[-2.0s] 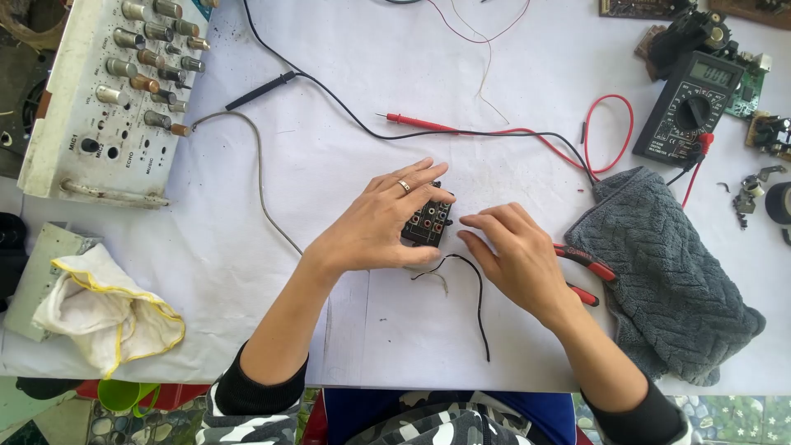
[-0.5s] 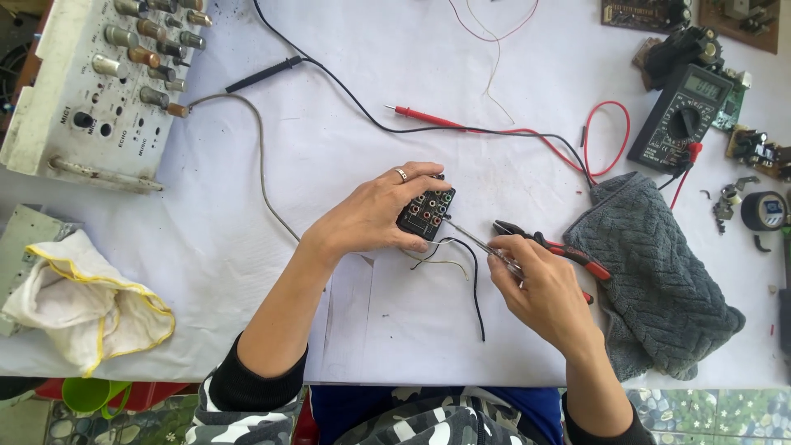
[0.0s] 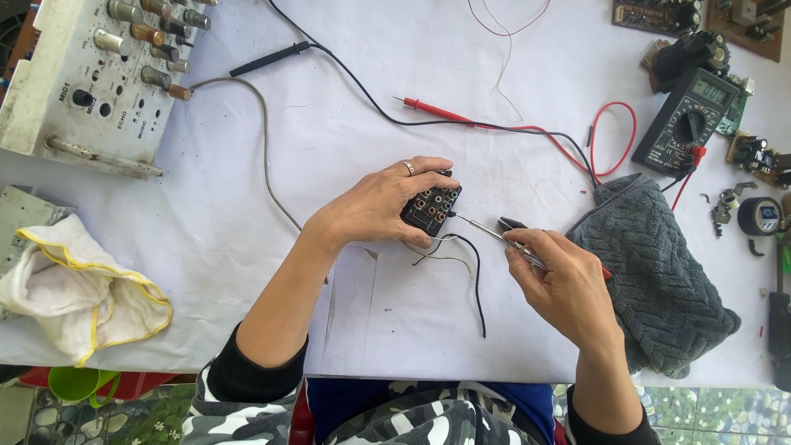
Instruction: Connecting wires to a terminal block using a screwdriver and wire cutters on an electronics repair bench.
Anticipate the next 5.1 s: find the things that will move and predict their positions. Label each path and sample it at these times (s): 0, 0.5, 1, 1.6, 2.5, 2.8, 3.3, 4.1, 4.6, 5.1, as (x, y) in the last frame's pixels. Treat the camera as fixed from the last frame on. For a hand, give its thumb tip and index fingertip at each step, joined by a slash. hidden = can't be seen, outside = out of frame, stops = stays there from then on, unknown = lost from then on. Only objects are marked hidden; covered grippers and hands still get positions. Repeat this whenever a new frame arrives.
clear-handled tester screwdriver: (504, 241) (503, 234) (499, 213) (475, 220) (471, 223) (486, 214) (474, 217) (468, 228) (513, 196) (482, 233)
left hand: (425, 252)/(453, 188) (425, 253)/(454, 187) (426, 254)/(456, 188) (426, 256)/(453, 188) (419, 247)/(452, 187) (419, 247)/(453, 186) (418, 246)/(452, 185) (422, 252)/(455, 186) (425, 256)/(457, 185) (439, 245)/(451, 168)
right hand: (510, 255)/(506, 238) (515, 246)/(506, 232) (512, 214)/(504, 215) (506, 228)/(495, 232) (505, 239)/(495, 222) (509, 214)/(509, 220) (504, 217)/(492, 217) (456, 218)/(460, 213) (499, 205)/(502, 188) (467, 240)/(464, 224)

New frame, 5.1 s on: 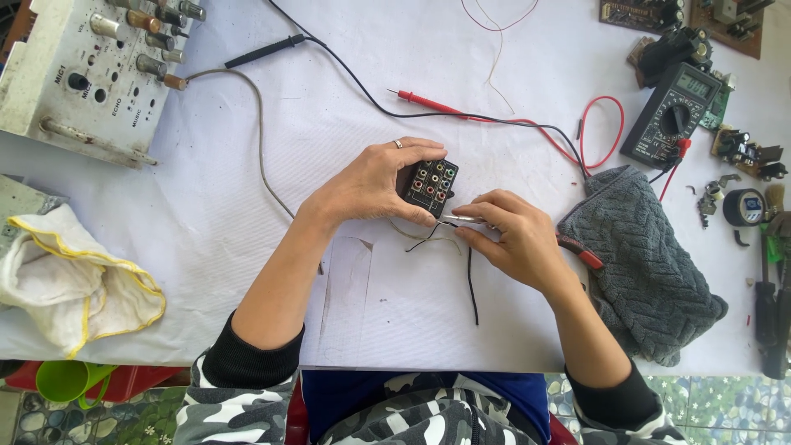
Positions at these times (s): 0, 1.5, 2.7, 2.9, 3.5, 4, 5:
clear-handled tester screwdriver: (476, 221) (476, 236) (475, 256) (473, 241) (513, 227) (508, 231) (501, 235)
short black wire: (470, 267) (477, 263) (459, 229) (454, 235) (481, 213) (468, 219) (490, 283)
left hand: (433, 232)/(445, 157) (443, 213)/(449, 148) (433, 210)/(444, 173) (433, 209)/(440, 173) (421, 213)/(422, 177) (450, 200)/(449, 196) (465, 207)/(456, 208)
right hand: (461, 228)/(458, 212) (465, 228)/(468, 216) (467, 227)/(477, 230) (456, 236)/(461, 224) (493, 216)/(493, 219) (479, 223)/(482, 218) (470, 206)/(472, 207)

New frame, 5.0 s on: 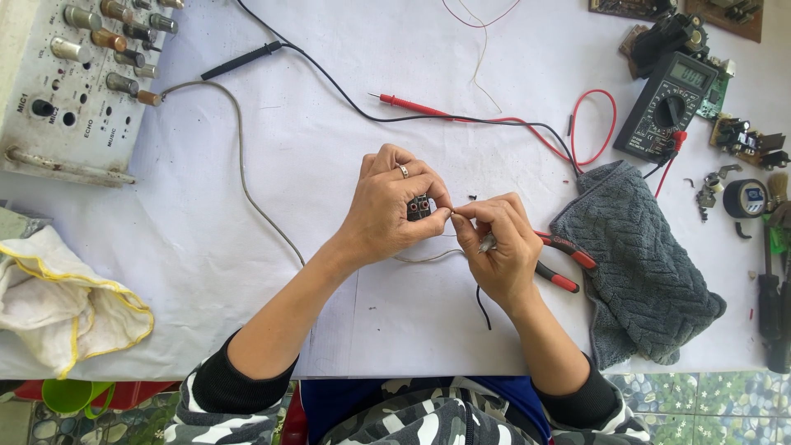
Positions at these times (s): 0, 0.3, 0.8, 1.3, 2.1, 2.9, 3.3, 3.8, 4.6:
clear-handled tester screwdriver: (489, 241) (500, 232) (501, 230) (494, 238) (461, 217) (495, 220) (486, 224) (497, 206) (531, 179)
short black wire: (478, 290) (477, 281) (479, 281) (482, 266) (460, 283) (460, 277) (459, 278) (465, 270) (467, 271)
left hand: (451, 213)/(443, 214) (457, 206)/(453, 209) (462, 204)/(455, 211) (467, 214)/(461, 218) (421, 249)/(438, 197) (443, 215)/(437, 219) (444, 219)/(439, 221) (437, 208)/(435, 211) (418, 220)/(426, 213)
right hand: (457, 211)/(459, 212) (462, 209)/(463, 208) (462, 211)/(462, 205) (469, 208)/(467, 210) (452, 227)/(456, 210) (457, 222)/(462, 212) (459, 219)/(459, 219) (464, 213)/(461, 202) (534, 182)/(532, 163)

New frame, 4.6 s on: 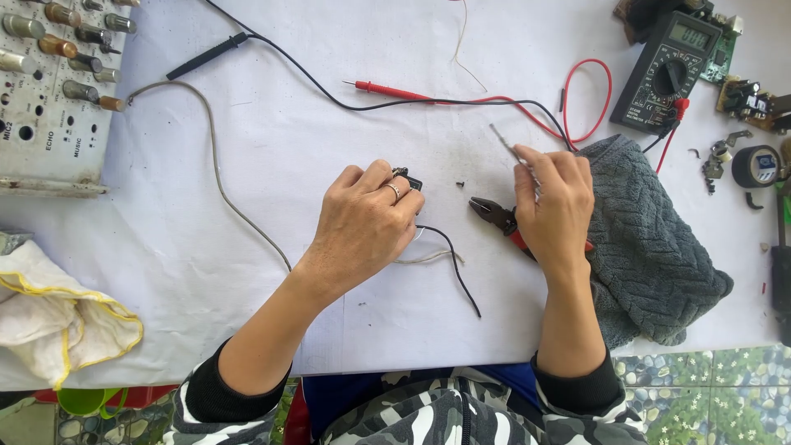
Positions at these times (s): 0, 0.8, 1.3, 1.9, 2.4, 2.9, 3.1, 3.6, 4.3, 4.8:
black terminal block with RCA jacks: (409, 188) (397, 192) (408, 202) (415, 198) (419, 199) (436, 203) (432, 204) (412, 197) stops
clear-handled tester screwdriver: (522, 161) (485, 180) stops
small black screw: (460, 184) (460, 184) (460, 184) (460, 184) (460, 184) (460, 184) (460, 184) (460, 184) (459, 184) (445, 194)
left hand: (401, 212)/(409, 205) (427, 215)/(421, 216) (410, 236)/(420, 171) (392, 224)/(425, 166) (392, 224)/(418, 167) (404, 218)/(441, 180) (399, 217)/(436, 181) (394, 223)/(421, 163) (396, 224)/(427, 158) (396, 222)/(427, 155)
right hand: (522, 165)/(518, 145) (413, 242)/(430, 215) (446, 211)/(445, 211) (445, 201)/(443, 208) (446, 200)/(445, 209) (450, 203)/(449, 211) (447, 203)/(446, 209) (448, 205)/(442, 198) (467, 187)/(463, 183) (449, 191)/(450, 195)

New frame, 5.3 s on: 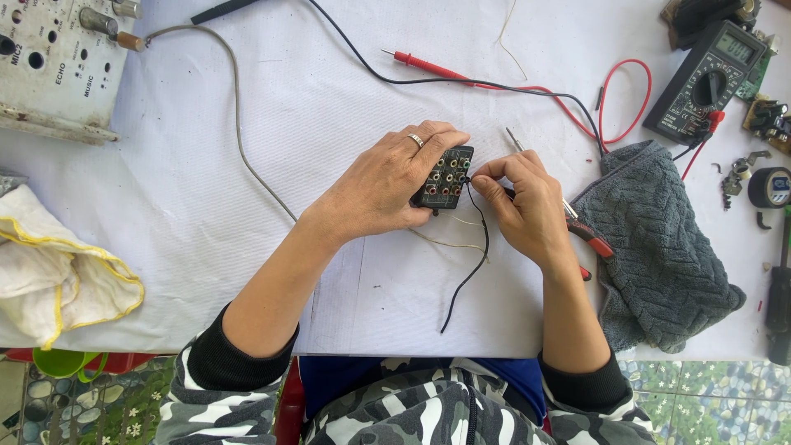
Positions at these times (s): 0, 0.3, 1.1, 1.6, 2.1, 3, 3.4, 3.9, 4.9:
clear-handled tester screwdriver: (518, 145) (518, 145) (518, 145) (518, 145) (518, 145) (518, 145) (518, 145) (545, 173) (552, 147)
short black wire: (484, 257) (485, 257) (485, 255) (486, 255) (487, 256) (487, 256) (487, 254) (489, 254) (465, 258)
left hand: (422, 207)/(467, 136) (425, 206)/(466, 135) (426, 210)/(449, 133) (443, 181)/(447, 163) (447, 169)/(451, 167) (449, 168)/(456, 165) (449, 171)/(455, 165) (463, 186)/(460, 173) (450, 183)/(457, 167)
right hand: (477, 176)/(479, 184) (474, 170)/(478, 181) (461, 167)/(469, 178) (464, 172)/(470, 176) (464, 169)/(469, 175) (465, 169)/(472, 175) (513, 151)/(508, 145) (535, 188)/(547, 173) (540, 161)/(544, 144)

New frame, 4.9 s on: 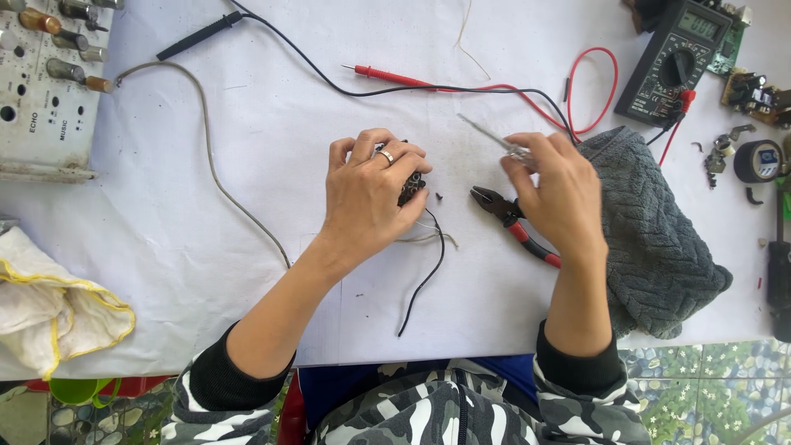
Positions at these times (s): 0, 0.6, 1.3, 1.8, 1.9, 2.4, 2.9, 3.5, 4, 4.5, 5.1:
black terminal block with RCA jacks: (410, 185) (404, 182) (421, 182) (418, 180) (417, 181) (415, 182) (409, 181) (413, 166) (406, 181) (409, 193) (407, 189)
clear-handled tester screwdriver: (507, 146) (425, 201) (463, 166) (466, 154) (466, 155) (481, 143) (464, 157) (457, 160) (461, 160) (437, 166) (437, 162)
short black wire: (440, 261) (439, 266) (459, 275) (456, 273) (454, 274) (454, 273) (444, 273) (451, 273) (445, 265) stops
small black screw: (439, 197) hidden hidden hidden hidden hidden hidden hidden hidden (428, 184) (425, 184)
left hand: (419, 188)/(423, 173) (412, 204)/(419, 164) (441, 182)/(448, 182) (437, 179)/(443, 181) (439, 182)/(444, 180) (432, 174)/(430, 166) (433, 177)/(441, 175) (437, 181)/(450, 181) (422, 178)/(428, 161) (410, 176)/(419, 172) (409, 178)/(412, 168)
right hand: (507, 159)/(509, 142) (437, 206)/(434, 191) (440, 182)/(443, 178) (443, 176)/(443, 173) (444, 178)/(445, 174) (462, 165)/(460, 160) (442, 178)/(443, 171) (435, 179)/(439, 180) (460, 187)/(460, 193) (439, 186)/(439, 192) (435, 182)/(438, 191)

